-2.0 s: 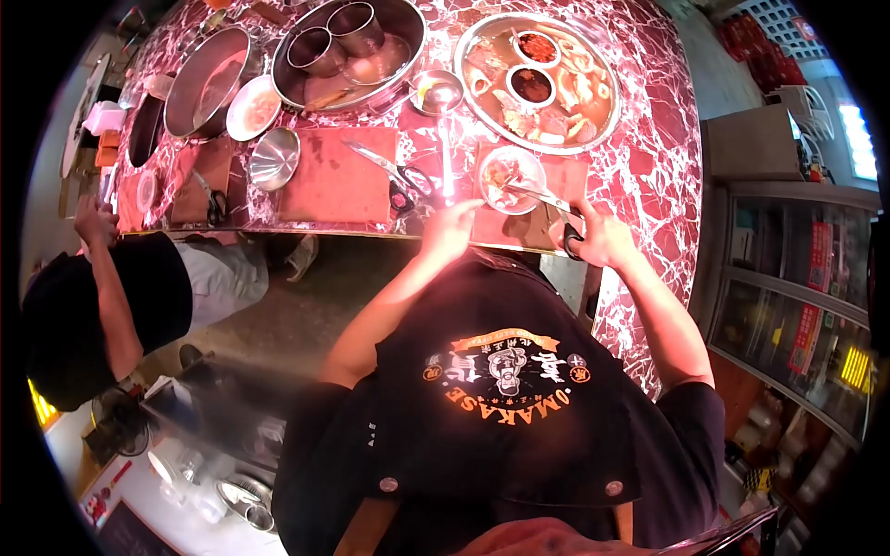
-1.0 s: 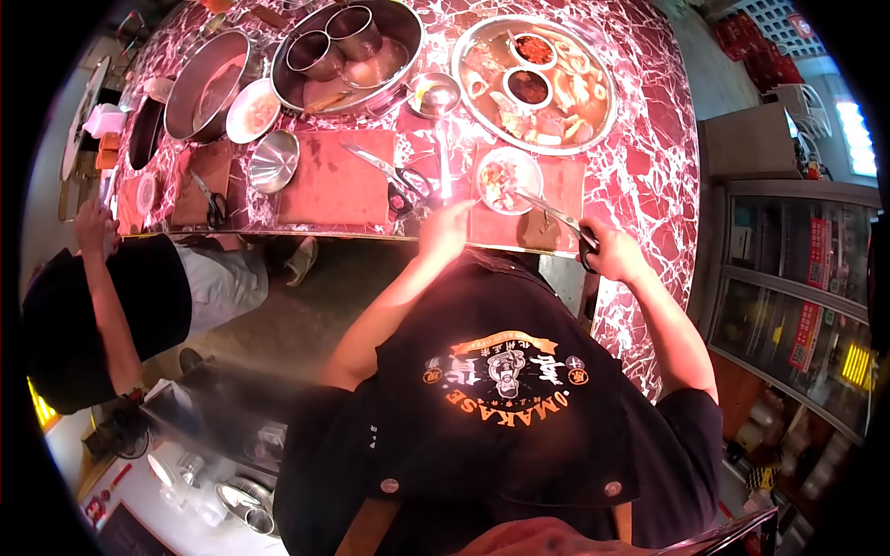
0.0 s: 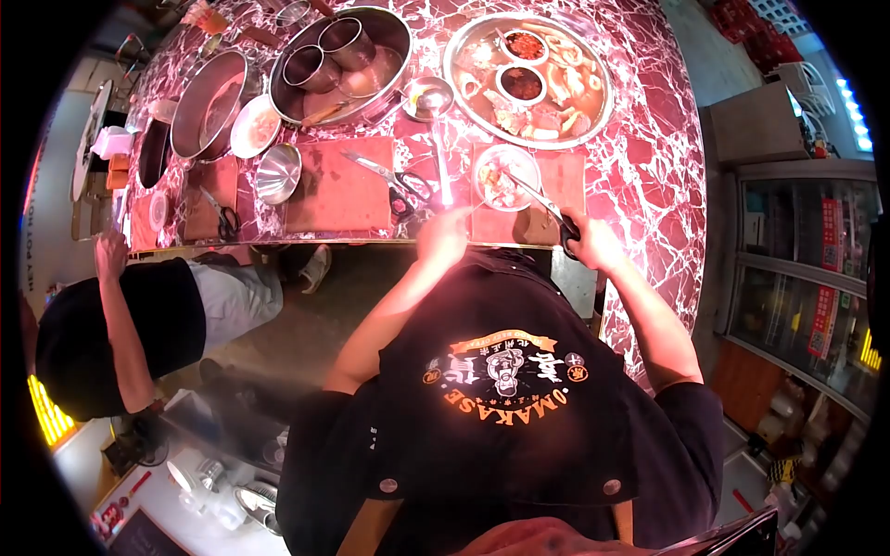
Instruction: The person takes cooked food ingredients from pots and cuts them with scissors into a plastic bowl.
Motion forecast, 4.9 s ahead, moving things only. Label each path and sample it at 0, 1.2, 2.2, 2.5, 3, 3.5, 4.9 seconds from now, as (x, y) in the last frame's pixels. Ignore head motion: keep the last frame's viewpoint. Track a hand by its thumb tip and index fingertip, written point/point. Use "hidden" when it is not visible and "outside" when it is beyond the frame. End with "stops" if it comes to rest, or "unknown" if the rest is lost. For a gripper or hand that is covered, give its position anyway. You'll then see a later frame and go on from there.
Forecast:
black-handled kitchen scissors: (548, 206) (539, 214) (619, 150) (610, 136) (599, 132) (588, 140) (618, 149)
thin bamboo skewer: (483, 206) (478, 204) hidden hidden (552, 107) (550, 114) (551, 130)
pinkish piece of cooked meat: hidden hidden hidden hidden (567, 106) (571, 109) (579, 121)
left hand: (462, 218)/(466, 209) (453, 222)/(459, 211) (479, 190)/(474, 197) (484, 190)/(479, 196) (537, 116)/(537, 115) (543, 118)/(537, 116) (532, 141)/(536, 136)
right hand: (571, 242)/(565, 212) (557, 251)/(556, 219) (630, 173)/(634, 160) (628, 160)/(623, 145) (620, 162)/(614, 136) (604, 172)/(604, 145) (634, 185)/(632, 152)

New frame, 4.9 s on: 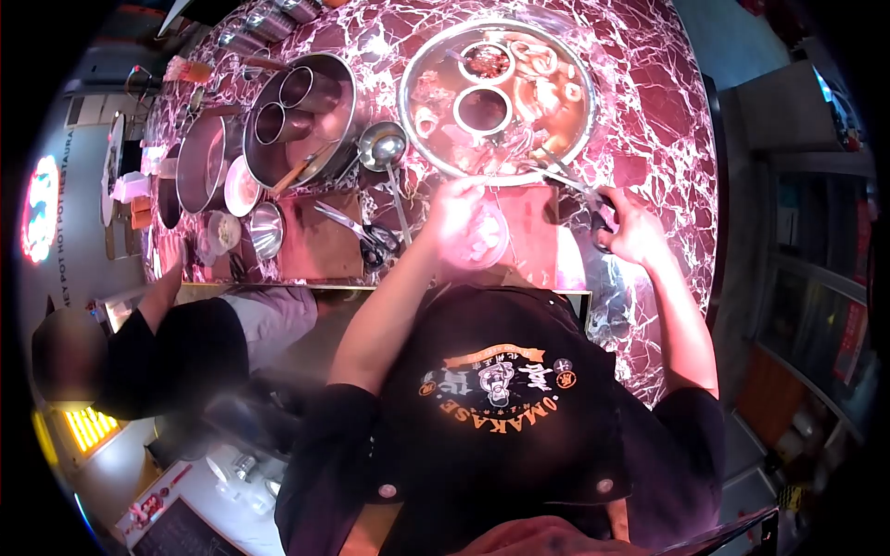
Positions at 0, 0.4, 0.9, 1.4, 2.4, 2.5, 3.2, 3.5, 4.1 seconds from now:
black-handled kitchen scissors: (583, 189) (526, 238) (510, 257) (517, 271) (500, 267) (501, 260) (589, 182) (610, 104) (595, 68)
thin bamboo skewer: (505, 172) (460, 240) (456, 256) (453, 257) (445, 263) (442, 257) (420, 242) (460, 218) (468, 202)
pinkish piece of cooked meat: (533, 161) (474, 217) (464, 228) (457, 229) (451, 245) (452, 236) hidden hidden hidden
left hand: (481, 191)/(488, 182) (446, 260)/(452, 250) (442, 276)/(452, 266) (437, 276)/(447, 266) (427, 281)/(440, 273) (426, 276)/(438, 267) (399, 266)/(405, 256) (442, 235)/(444, 224) (453, 216)/(454, 208)
right hand: (600, 234)/(603, 189) (554, 274)/(542, 235) (538, 292)/(527, 258) (539, 312)/(537, 274) (517, 306)/(518, 269) (527, 302)/(523, 268) (617, 226)/(610, 186) (636, 139)/(632, 111) (621, 91)/(609, 76)

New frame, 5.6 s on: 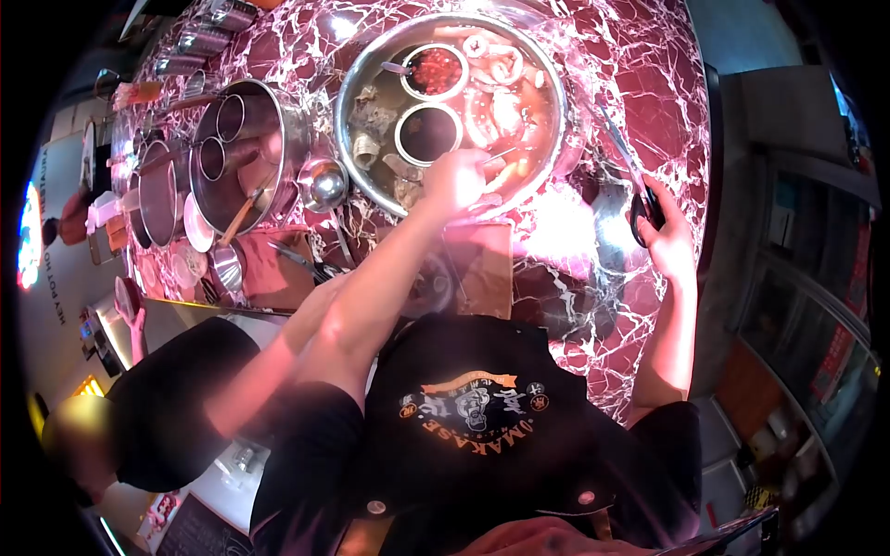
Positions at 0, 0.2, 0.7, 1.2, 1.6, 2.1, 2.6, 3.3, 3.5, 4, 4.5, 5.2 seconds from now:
black-handled kitchen scissors: (634, 172) (632, 175) (628, 174) (569, 100) (586, 112) (596, 126) (583, 102) (559, 81) (570, 85) (584, 93) (581, 106) (560, 177)
thin bamboo skewer: (506, 153) (507, 154) (512, 162) (511, 141) (511, 125) (510, 123) (506, 122) (505, 123) (507, 129) (517, 129) (510, 125) (449, 180)
pale piece of cooked offal: hidden hidden hidden hidden hidden hidden (529, 98) (526, 105) (528, 107) (531, 102) (530, 102) (491, 152)
left hand: (493, 166)/(494, 166) (488, 167)/(495, 167) (494, 185)/(497, 170) (497, 139)/(477, 136) (488, 138)/(495, 134) (492, 143)/(500, 135) (496, 140)/(505, 129) (484, 144)/(495, 130) (490, 146)/(499, 139) (504, 152)/(508, 145) (495, 137)/(504, 125) (421, 212)/(430, 198)
right hand: (638, 220)/(646, 179) (636, 221)/(643, 182) (633, 218)/(641, 179) (601, 121)/(601, 121) (623, 143)/(610, 122) (628, 167)/(624, 128) (625, 145)/(619, 106) (583, 69)/(579, 66) (617, 81)/(587, 74) (631, 98)/(608, 90) (621, 113)/(595, 102) (603, 229)/(587, 177)

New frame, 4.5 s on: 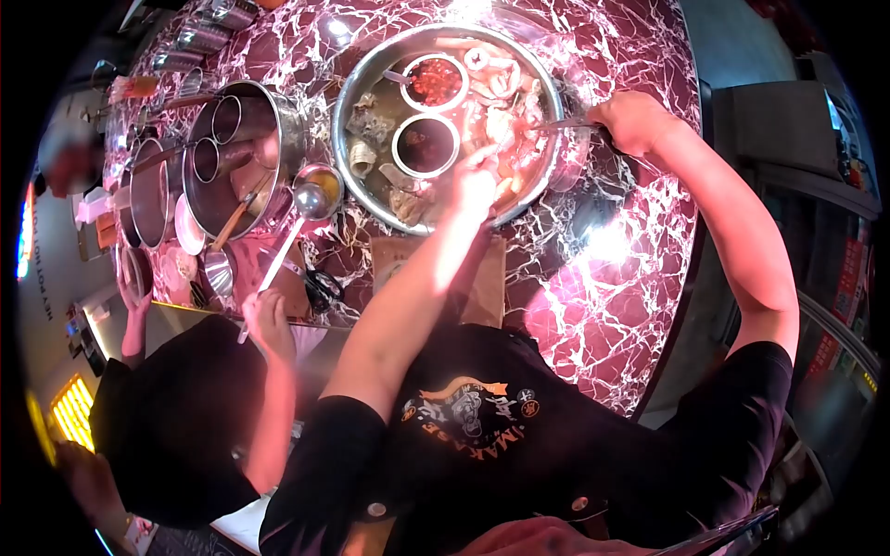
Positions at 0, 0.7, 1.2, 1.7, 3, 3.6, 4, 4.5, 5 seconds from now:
black-handled kitchen scissors: (580, 124) (559, 197) (455, 317) (434, 336) (432, 340) (457, 349) (452, 341) (531, 229) (537, 206)
thin bamboo skewer: (509, 140) (448, 193) (378, 306) (380, 321) (383, 327) (359, 321) (367, 295) (401, 254) (439, 211)
pale piece of cooked offal: (530, 118) (490, 167) (398, 303) (396, 328) (390, 323) hidden hidden hidden hidden
left hand: (494, 152)/(503, 140) (418, 224)/(428, 211) (359, 321)/(368, 309) (360, 331)/(367, 320) (367, 340)/(371, 327) (343, 341)/(346, 329) (349, 318)/(351, 305) (399, 255)/(403, 244) (416, 237)/(423, 224)
right hand: (618, 133)/(594, 121) (598, 248)/(585, 197) (505, 342)/(477, 316) (467, 368)/(452, 339) (450, 374)/(455, 349) (492, 383)/(479, 358) (491, 371)/(476, 341) (570, 263)/(561, 234) (566, 243)/(560, 213)

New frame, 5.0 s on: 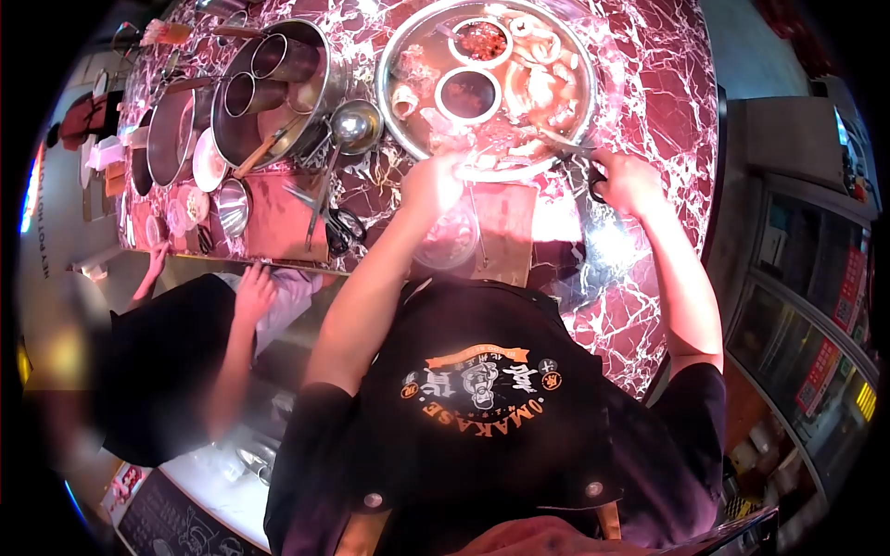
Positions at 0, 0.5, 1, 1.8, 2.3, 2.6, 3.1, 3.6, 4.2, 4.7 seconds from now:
black-handled kitchen scissors: (576, 150) (583, 164) (587, 171) (482, 268) (479, 268) (483, 281) (476, 280) (473, 268) (496, 270) (512, 247)
thin bamboo skewer: (481, 149) (508, 136) (494, 140) (393, 254) (407, 250) (409, 257) (414, 258) (413, 263) (398, 264) (368, 228)
yellowish strip of cooked offal: (528, 147) (528, 147) (524, 151) (412, 240) (422, 242) (419, 248) (421, 249) (426, 251) hidden hidden
left hand: (455, 171)/(463, 161) (484, 153)/(491, 148) (477, 160)/(479, 151) (381, 273)/(384, 258) (390, 269)/(396, 256) (392, 275)/(398, 262) (397, 274)/(402, 261) (400, 278)/(405, 267) (380, 282)/(386, 273) (344, 237)/(353, 228)
right hand: (603, 186)/(596, 160) (607, 198)/(601, 172) (610, 223)/(611, 184) (528, 300)/(504, 269) (519, 301)/(499, 274) (513, 317)/(502, 283) (503, 321)/(499, 286) (504, 309)/(499, 278) (531, 307)/(517, 275) (558, 280)/(540, 242)

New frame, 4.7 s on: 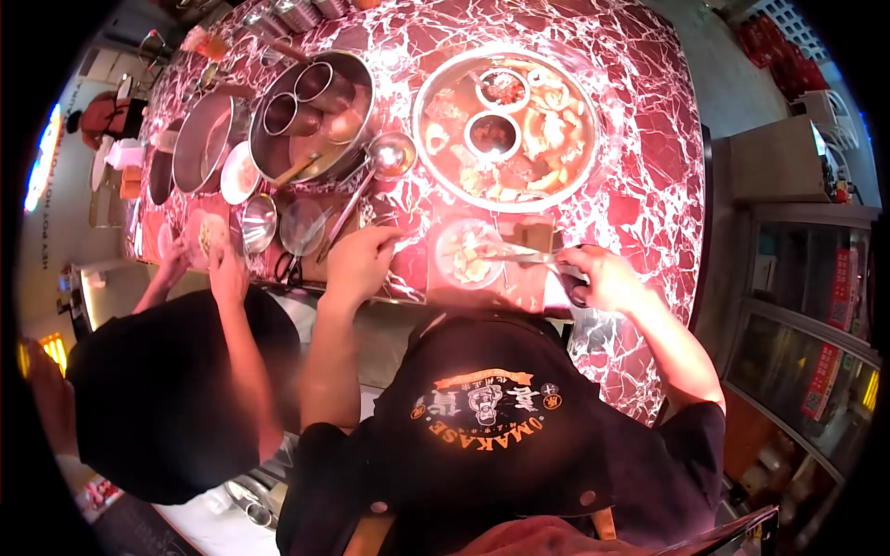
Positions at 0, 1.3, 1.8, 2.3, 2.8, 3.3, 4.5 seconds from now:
black-handled kitchen scissors: (540, 259) (570, 109) (568, 112) (583, 104) (582, 107) (583, 114) (595, 140)
thin bamboo skewer: (413, 235) (534, 136) (535, 137) (512, 118) (534, 115) (509, 114) (510, 155)
left hand: (391, 241)/(398, 235) (514, 142)/(520, 144) (515, 149)/(519, 151) (499, 127)/(502, 127) (516, 122)/(516, 123) (489, 119)/(492, 120) (493, 164)/(490, 170)
right hand: (581, 286)/(564, 253) (594, 122)/(585, 114) (582, 126)/(576, 117) (601, 118)/(596, 110) (602, 109)/(598, 109) (615, 134)/(596, 112) (629, 167)/(614, 142)

